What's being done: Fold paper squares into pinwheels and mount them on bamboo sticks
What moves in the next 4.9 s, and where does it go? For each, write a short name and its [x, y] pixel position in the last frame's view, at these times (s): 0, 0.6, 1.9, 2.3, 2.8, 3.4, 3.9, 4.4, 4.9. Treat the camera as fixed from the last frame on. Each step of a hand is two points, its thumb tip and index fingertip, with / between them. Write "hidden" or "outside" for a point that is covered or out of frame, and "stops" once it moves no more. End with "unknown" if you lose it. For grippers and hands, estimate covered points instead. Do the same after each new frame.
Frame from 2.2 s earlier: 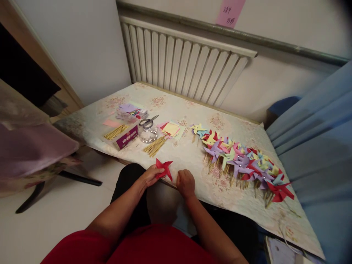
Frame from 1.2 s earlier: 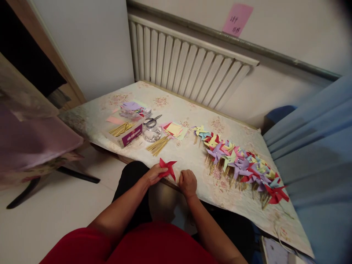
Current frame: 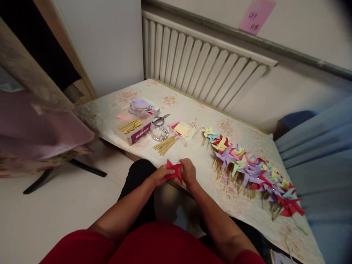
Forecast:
thin bamboo stick: hidden hidden [179, 153] [193, 161] [204, 173] [211, 181] [213, 182] [214, 182] [215, 184]
right hand: [183, 164]/[179, 162] [174, 156]/[167, 148] [173, 152]/[172, 154] [193, 160]/[189, 157] [205, 167]/[202, 161] [211, 167]/[210, 161] [214, 168]/[212, 164] [216, 166]/[214, 166] [216, 167]/[215, 169]

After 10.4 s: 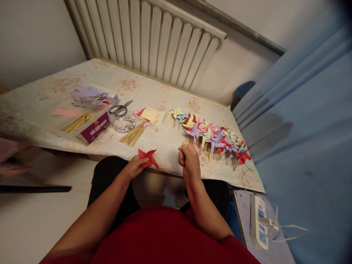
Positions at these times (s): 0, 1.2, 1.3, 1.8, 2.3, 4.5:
right hand: [182, 147]/[181, 149] [182, 147]/[181, 149] [183, 147]/[181, 149] [183, 147]/[181, 149] [183, 147]/[181, 149] [179, 155]/[177, 157]

